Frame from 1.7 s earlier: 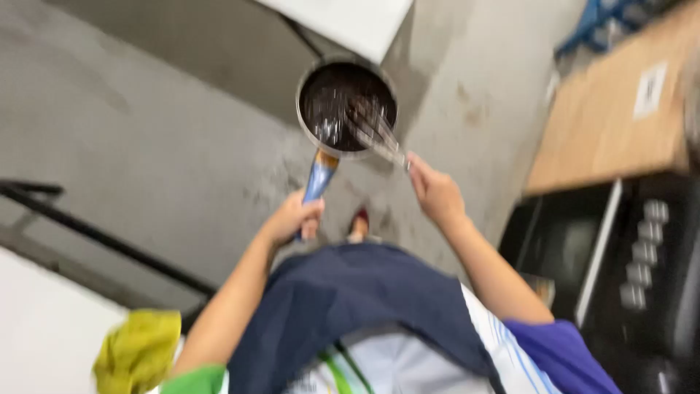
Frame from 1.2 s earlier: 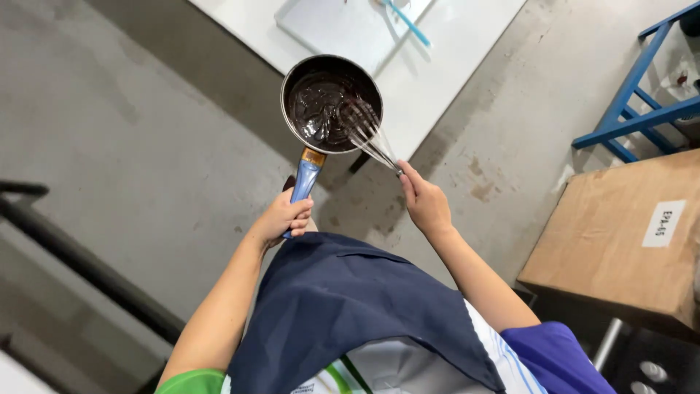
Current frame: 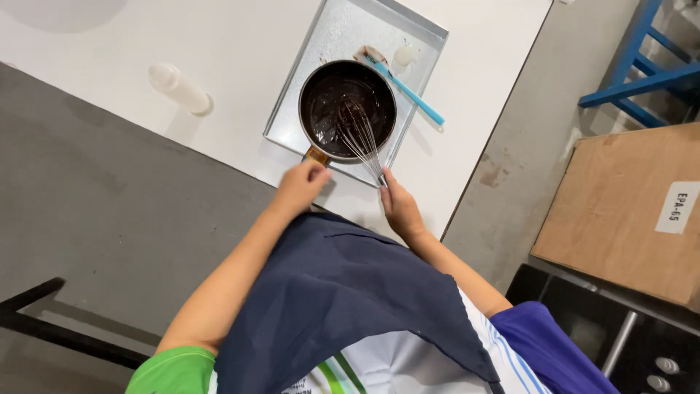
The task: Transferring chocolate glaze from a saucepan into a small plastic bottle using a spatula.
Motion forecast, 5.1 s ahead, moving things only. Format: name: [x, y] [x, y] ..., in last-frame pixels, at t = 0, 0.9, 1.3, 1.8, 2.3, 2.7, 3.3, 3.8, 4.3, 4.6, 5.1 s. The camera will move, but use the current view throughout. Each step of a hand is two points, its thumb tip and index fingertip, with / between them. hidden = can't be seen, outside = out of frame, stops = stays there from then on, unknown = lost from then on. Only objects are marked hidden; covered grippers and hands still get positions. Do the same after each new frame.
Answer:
metal wire whisk: [365, 148] [341, 133] [332, 137] [327, 139] [319, 135] [320, 140] [318, 142] [316, 138] stops
spatula with light blue handle: [402, 88] [405, 80] [399, 108] [388, 116] [378, 126] [386, 126] [364, 135] [367, 134] [381, 127] [379, 124] [374, 121]
left hand: [327, 174]/[321, 171] [338, 163]/[337, 165] [315, 162]/[318, 172] [304, 165]/[306, 176] [298, 159]/[292, 155] [300, 163]/[291, 159] [299, 160]/[291, 153] [298, 160]/[285, 157] [299, 157]/[287, 150] stops
right hand: [382, 189]/[386, 167] [424, 110]/[437, 103] [418, 157]/[417, 152] [409, 157]/[409, 162] [404, 165]/[406, 171] [404, 162]/[409, 170] [392, 172]/[396, 177] [393, 174]/[398, 180] [404, 170]/[407, 177] [393, 167]/[397, 171] [393, 161]/[397, 168]

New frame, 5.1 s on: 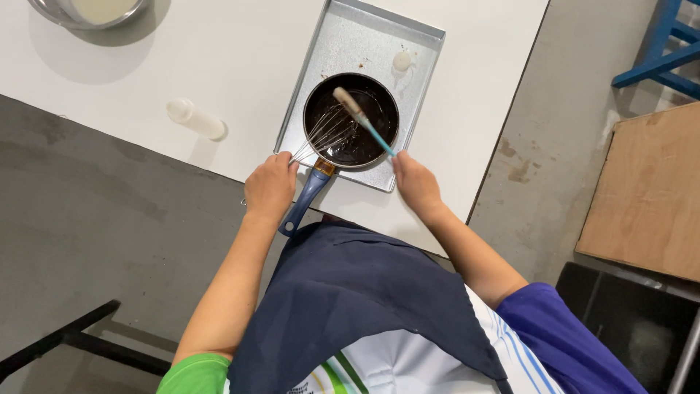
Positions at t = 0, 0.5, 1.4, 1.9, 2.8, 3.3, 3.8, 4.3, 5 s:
spatula with light blue handle: [365, 123] [358, 125] [378, 118] [388, 130] [369, 134] [361, 137] [354, 141] [354, 140] [362, 129]
right hand: [392, 160]/[398, 166] [385, 163]/[393, 170] [405, 153]/[410, 161] [411, 159]/[416, 167] [394, 170]/[398, 177] [386, 170]/[392, 181] [383, 175]/[389, 183] [386, 172]/[392, 182] [388, 167]/[394, 177]

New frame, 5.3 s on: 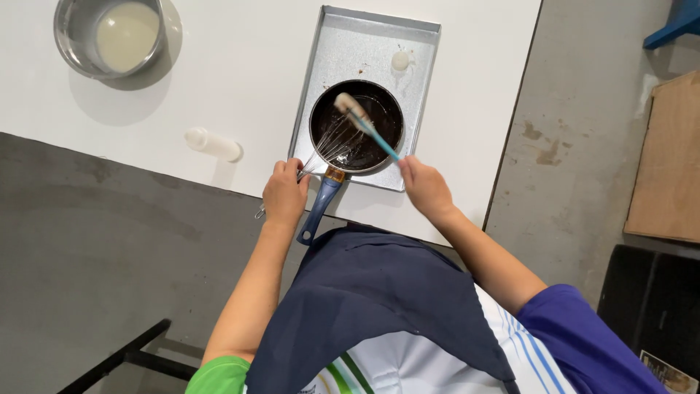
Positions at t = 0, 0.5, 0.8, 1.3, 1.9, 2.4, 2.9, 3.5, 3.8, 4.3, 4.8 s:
metal wire whisk: [320, 154] [318, 151] [319, 154] [319, 153] [317, 154] [318, 155] [314, 137] [330, 144] [319, 142] [324, 148] [332, 142]
spatula with light blue handle: [370, 129] [372, 129] [376, 125] [363, 130] [374, 133] [367, 131] [386, 143] [360, 153] [365, 137] [369, 151] [361, 154]
left hand: [309, 176]/[300, 168] [302, 176]/[296, 163] [300, 176]/[297, 164] [292, 174]/[296, 166] [285, 176]/[292, 164] [285, 175]/[294, 165] [297, 170]/[291, 158] [313, 174]/[307, 164] [305, 169]/[299, 160] [304, 172]/[301, 166] [311, 169]/[309, 162]
right hand: [401, 163]/[407, 175] [404, 166]/[410, 177] [402, 160]/[408, 169] [392, 163]/[401, 171] [400, 161]/[408, 171] [393, 157]/[402, 169] [417, 172]/[420, 176] [397, 176]/[397, 165] [400, 160]/[403, 155] [403, 167]/[405, 162] [400, 174]/[398, 168]

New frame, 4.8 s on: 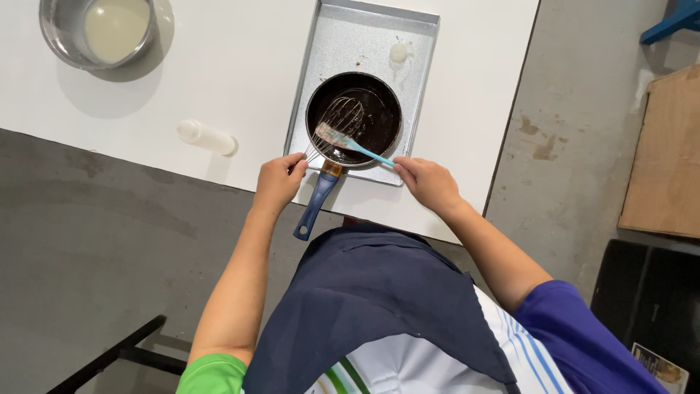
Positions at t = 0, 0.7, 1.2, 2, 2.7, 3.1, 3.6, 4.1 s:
metal wire whisk: [326, 135] [331, 147] [331, 140] [309, 110] [297, 59] [305, 81] stops
spatula with light blue handle: [357, 147] [368, 134] [361, 138] [399, 152] [408, 165] [410, 112] [405, 106] [427, 139]
left hand: [305, 162]/[303, 155] [310, 173]/[313, 173] [308, 169]/[309, 172] [283, 142]/[283, 140] [284, 88]/[279, 76] [289, 123]/[276, 105] [286, 233]/[278, 224] [218, 178]/[178, 170]
right hand: [396, 167]/[393, 161] [400, 153]/[406, 147] [394, 159]/[403, 164] [425, 164]/[431, 187] [445, 192]/[450, 213] [444, 142]/[447, 144] [441, 128]/[444, 117] [363, 210]/[357, 215]

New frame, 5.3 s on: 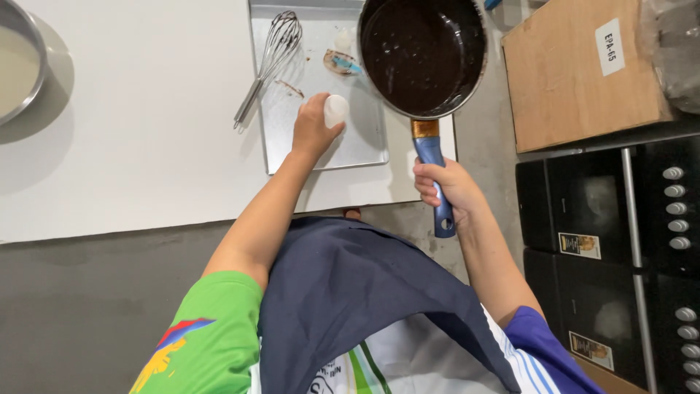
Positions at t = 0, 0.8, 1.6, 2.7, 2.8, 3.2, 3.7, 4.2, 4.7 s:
saucepan with blue handle: [422, 57] [290, 28] [279, 58] [308, 57] [312, 57] [318, 50] [324, 44] [323, 41] [329, 40]
small translucent plastic bottle: [335, 112] [362, 117] [362, 117] [362, 117] [369, 117] [373, 105] stops
left hand: [342, 125]/[327, 95] [360, 140]/[365, 138] [312, 163]/[302, 164] [318, 160]/[305, 156] [318, 159]/[306, 154] [319, 153]/[307, 145] [323, 148]/[311, 142] stops
right hand: [417, 168]/[420, 168] [345, 166]/[346, 172] [410, 113]/[408, 116] [354, 145]/[364, 95] [347, 147]/[352, 97] [351, 129]/[356, 95] stops

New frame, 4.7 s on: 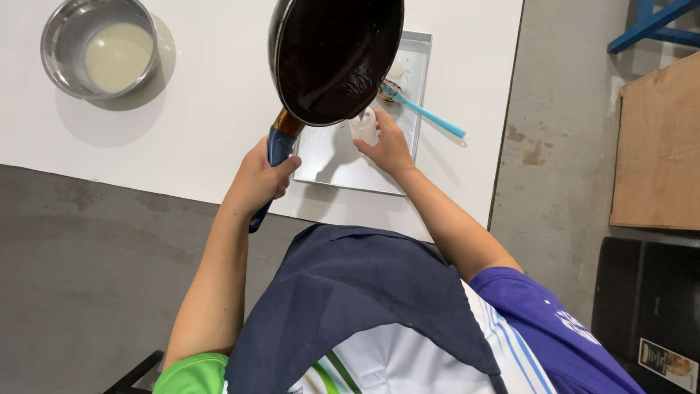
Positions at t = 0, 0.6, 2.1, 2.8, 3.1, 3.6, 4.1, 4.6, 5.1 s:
saucepan with blue handle: [336, 57] [338, 55] [345, 55] stops
right hand: [355, 143]/[367, 109] [355, 143]/[366, 112] [357, 146]/[367, 120] [356, 146]/[367, 118] [371, 149]/[382, 118] [419, 139]/[421, 119] [441, 138]/[444, 122] [448, 136]/[450, 119] [447, 138]/[449, 124]

